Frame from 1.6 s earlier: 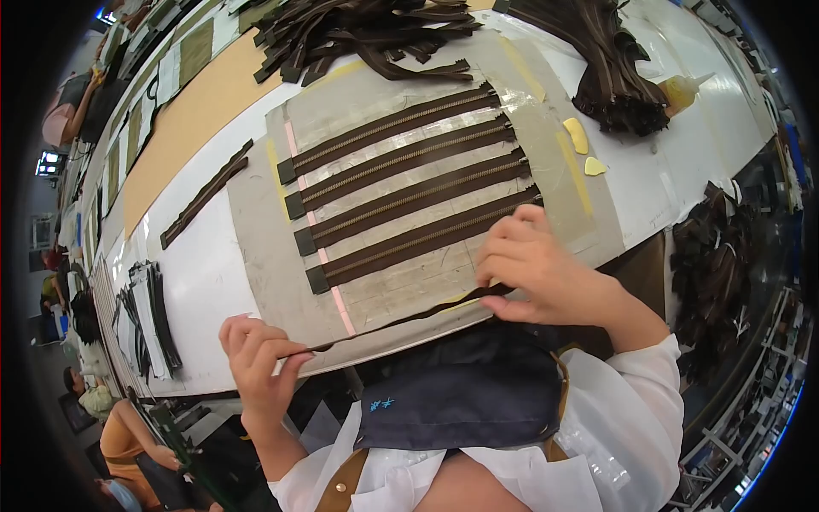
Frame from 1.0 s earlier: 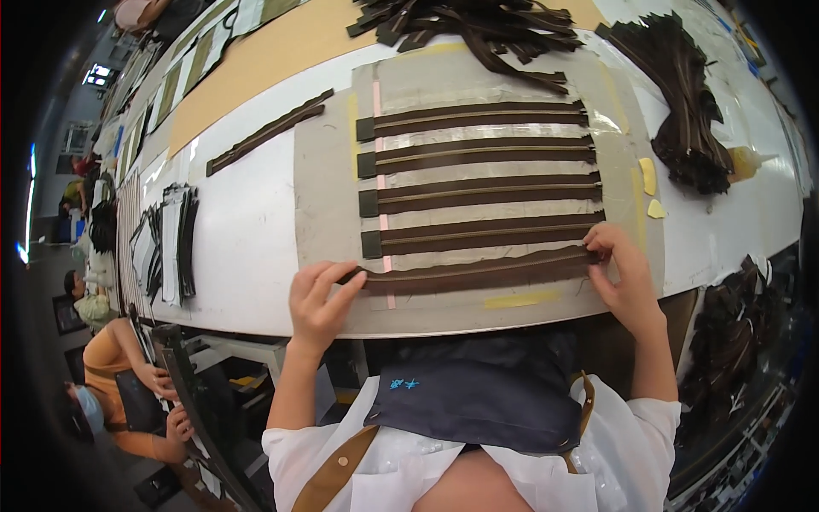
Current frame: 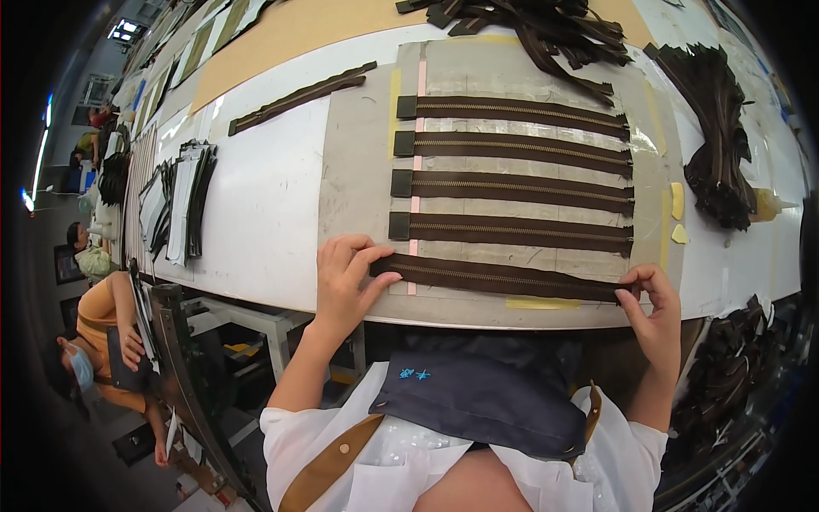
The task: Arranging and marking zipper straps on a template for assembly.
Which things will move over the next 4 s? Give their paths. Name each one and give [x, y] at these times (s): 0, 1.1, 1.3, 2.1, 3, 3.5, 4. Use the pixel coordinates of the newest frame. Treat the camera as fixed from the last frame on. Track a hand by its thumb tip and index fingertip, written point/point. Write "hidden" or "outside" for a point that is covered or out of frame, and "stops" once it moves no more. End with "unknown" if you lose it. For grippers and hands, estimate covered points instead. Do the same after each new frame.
brown zipper strap: [502, 279] [512, 275] stops
left hand: [397, 275]/[386, 250] [408, 280]/[399, 253] [411, 282]/[399, 257] [387, 281]/[396, 264] [383, 283]/[393, 266] [375, 290]/[391, 267] [400, 300]/[401, 266]
right hand: [618, 294]/[627, 281] [631, 287]/[638, 272] [632, 289]/[643, 273] [619, 284]/[628, 283] [616, 286]/[629, 286] [612, 289]/[630, 275] [620, 290]/[631, 274]

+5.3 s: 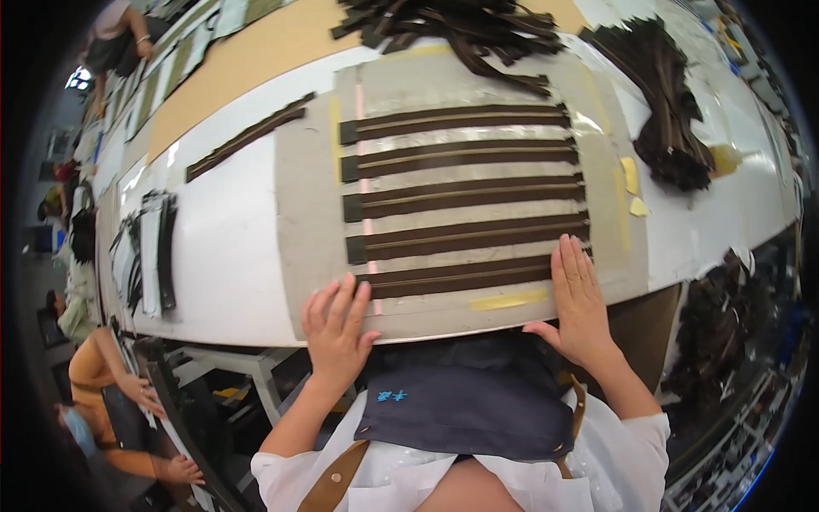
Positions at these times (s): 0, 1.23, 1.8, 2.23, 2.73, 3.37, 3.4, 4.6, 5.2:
brown zipper strap with split end: [247, 137] [230, 158] [435, 167] [453, 189] [452, 185] [454, 186] [454, 186] [470, 187] [460, 202]
left hand: [378, 324]/[359, 283] [278, 116]/[270, 114] [442, 171]/[440, 146] [464, 189]/[461, 160] [459, 182]/[463, 170] [463, 187]/[466, 174] [464, 187]/[466, 173] [469, 183]/[472, 162] [464, 191]/[458, 187]
right hand: [524, 330]/[556, 248] [548, 273]/[558, 237] [498, 162]/[489, 141] [493, 174]/[490, 172] [495, 176]/[487, 175] [489, 185]/[494, 177] [489, 186]/[495, 177] [499, 175]/[491, 167] [494, 191]/[494, 180]

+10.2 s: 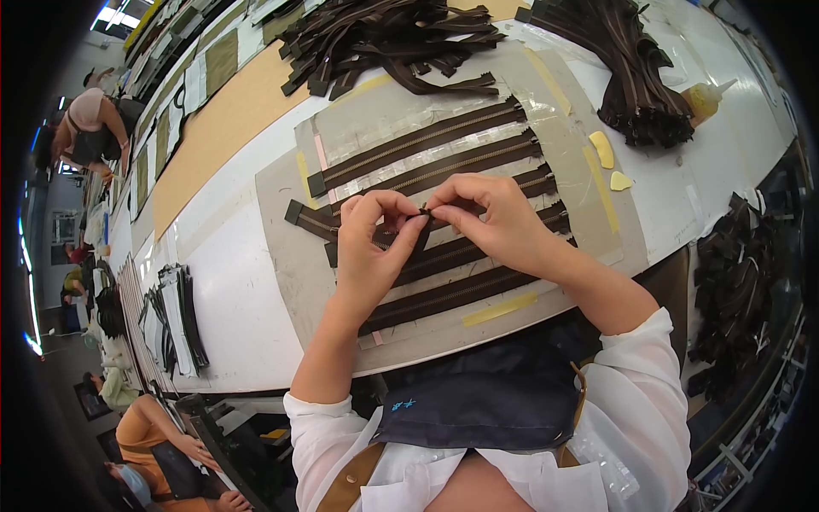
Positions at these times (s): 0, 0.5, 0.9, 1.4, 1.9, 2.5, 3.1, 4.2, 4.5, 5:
left hand: [418, 220]/[411, 214] [415, 220]/[405, 216] [419, 218]/[409, 215] [397, 205]/[395, 204] [398, 204]/[395, 202] [422, 215]/[410, 212] [419, 215]/[418, 205] [421, 217]/[420, 212] stops

